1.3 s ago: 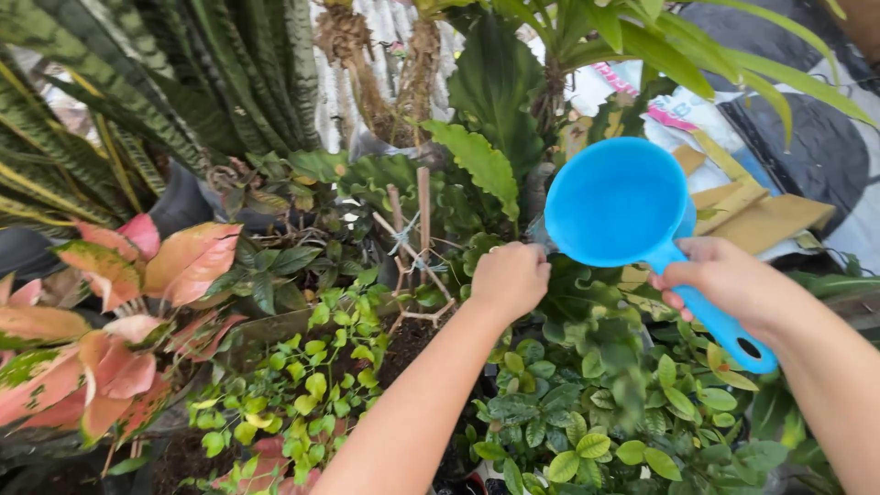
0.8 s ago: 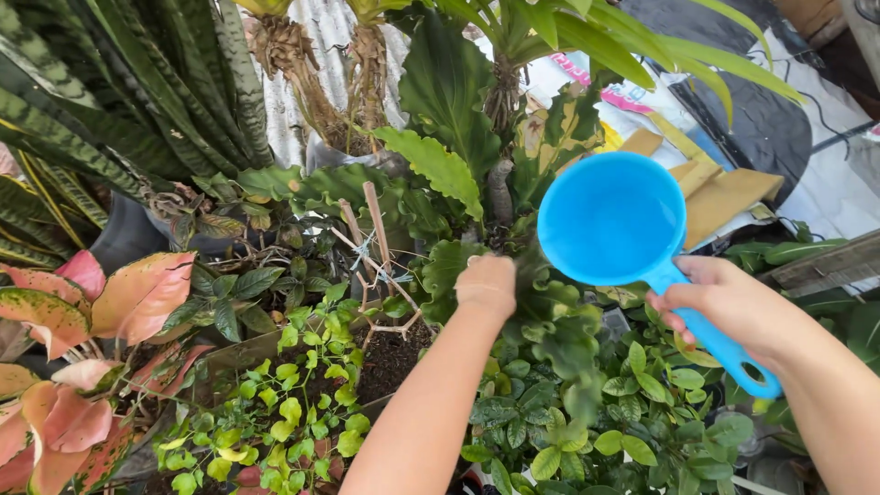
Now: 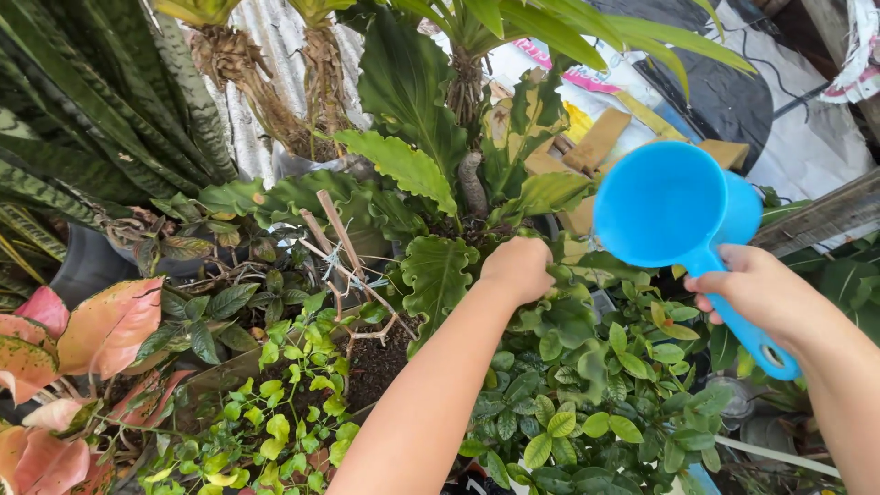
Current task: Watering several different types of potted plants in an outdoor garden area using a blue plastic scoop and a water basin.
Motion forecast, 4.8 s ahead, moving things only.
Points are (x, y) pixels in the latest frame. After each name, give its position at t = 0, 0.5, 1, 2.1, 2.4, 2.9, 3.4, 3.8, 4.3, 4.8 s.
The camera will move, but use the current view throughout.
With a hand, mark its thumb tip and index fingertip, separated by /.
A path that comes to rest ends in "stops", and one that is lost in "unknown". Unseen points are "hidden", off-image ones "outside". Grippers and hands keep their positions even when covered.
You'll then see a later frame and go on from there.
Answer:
blue plastic scoop with long handle: (677, 220) (677, 191) (642, 183) (570, 111) (509, 84) (481, 111) (527, 158) (570, 173) (270, 343) outside
left hand: (547, 286)/(546, 269) (549, 271)/(546, 254) (544, 281)/(538, 262) (462, 155)/(452, 147) (433, 137)/(426, 126) (446, 175)/(448, 175) (496, 220)/(484, 226) (443, 282)/(439, 266) outside unknown
right hand: (697, 283)/(692, 281) (690, 245)/(683, 243) (666, 218)/(638, 203) (560, 150)/(558, 148) (514, 145)/(508, 136) (523, 182)/(512, 158) (564, 243)/(556, 207) (583, 267)/(560, 241) (304, 470)/(292, 420) outside

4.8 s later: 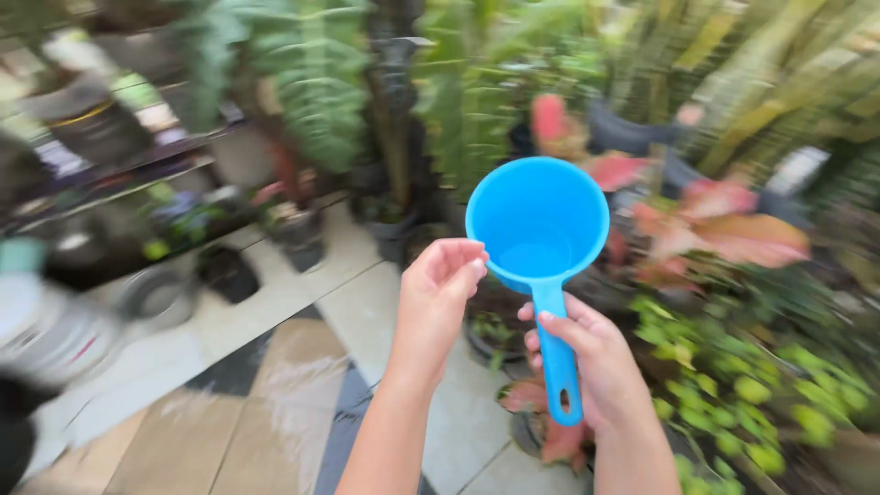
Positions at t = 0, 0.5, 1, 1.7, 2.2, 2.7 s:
blue plastic scoop with long handle: (539, 245) (230, 220) outside outside outside outside
left hand: (479, 264)/(481, 251) (147, 270)/(150, 260) outside outside outside outside
right hand: (544, 317)/(532, 308) (277, 268)/(270, 272) (54, 245)/(50, 256) outside outside outside

